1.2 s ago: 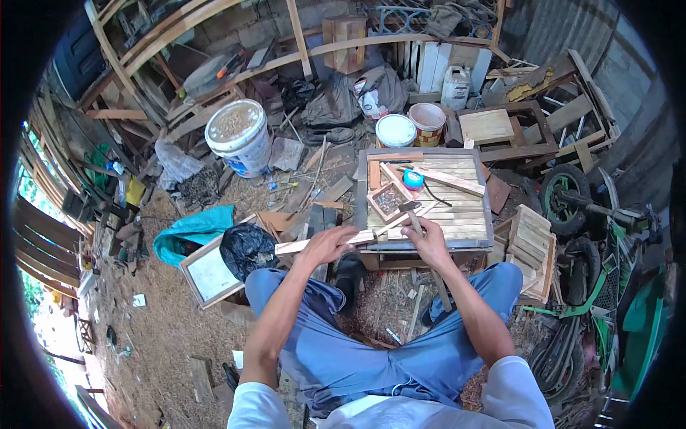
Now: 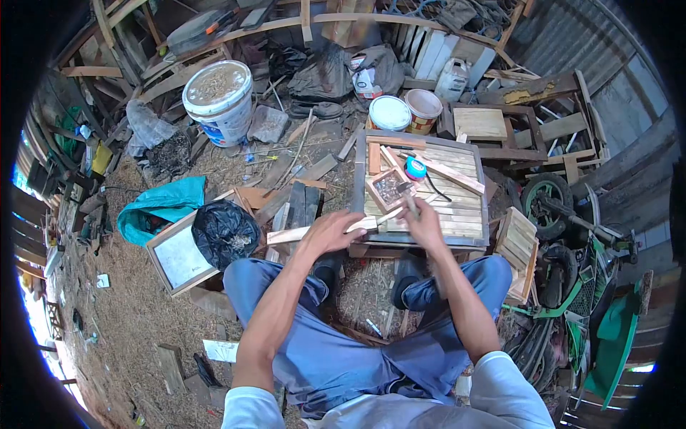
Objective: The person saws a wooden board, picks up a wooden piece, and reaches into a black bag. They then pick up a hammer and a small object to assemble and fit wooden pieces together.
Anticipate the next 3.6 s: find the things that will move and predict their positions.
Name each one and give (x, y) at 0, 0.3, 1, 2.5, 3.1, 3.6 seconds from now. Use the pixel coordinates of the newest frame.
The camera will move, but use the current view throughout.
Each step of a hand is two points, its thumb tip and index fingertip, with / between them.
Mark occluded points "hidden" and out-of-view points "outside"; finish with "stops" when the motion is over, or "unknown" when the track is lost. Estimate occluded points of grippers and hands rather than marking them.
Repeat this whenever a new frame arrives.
hammer with wooden handle: (416, 216) (440, 213) (429, 228) stops
light wooden frame with short end pieces: (322, 230) (337, 225) (342, 229) (345, 228) (348, 227) (342, 222)
left hand: (362, 232)/(359, 216) (379, 230)/(377, 214) (372, 202)/(372, 200) (379, 200)/(384, 199) (386, 208)/(384, 199) (371, 189)/(371, 191)
right hand: (405, 211)/(403, 205) (433, 209)/(441, 203) (410, 225)/(416, 212) (400, 218)/(401, 216) (400, 221)/(401, 218) (410, 223)/(403, 215)

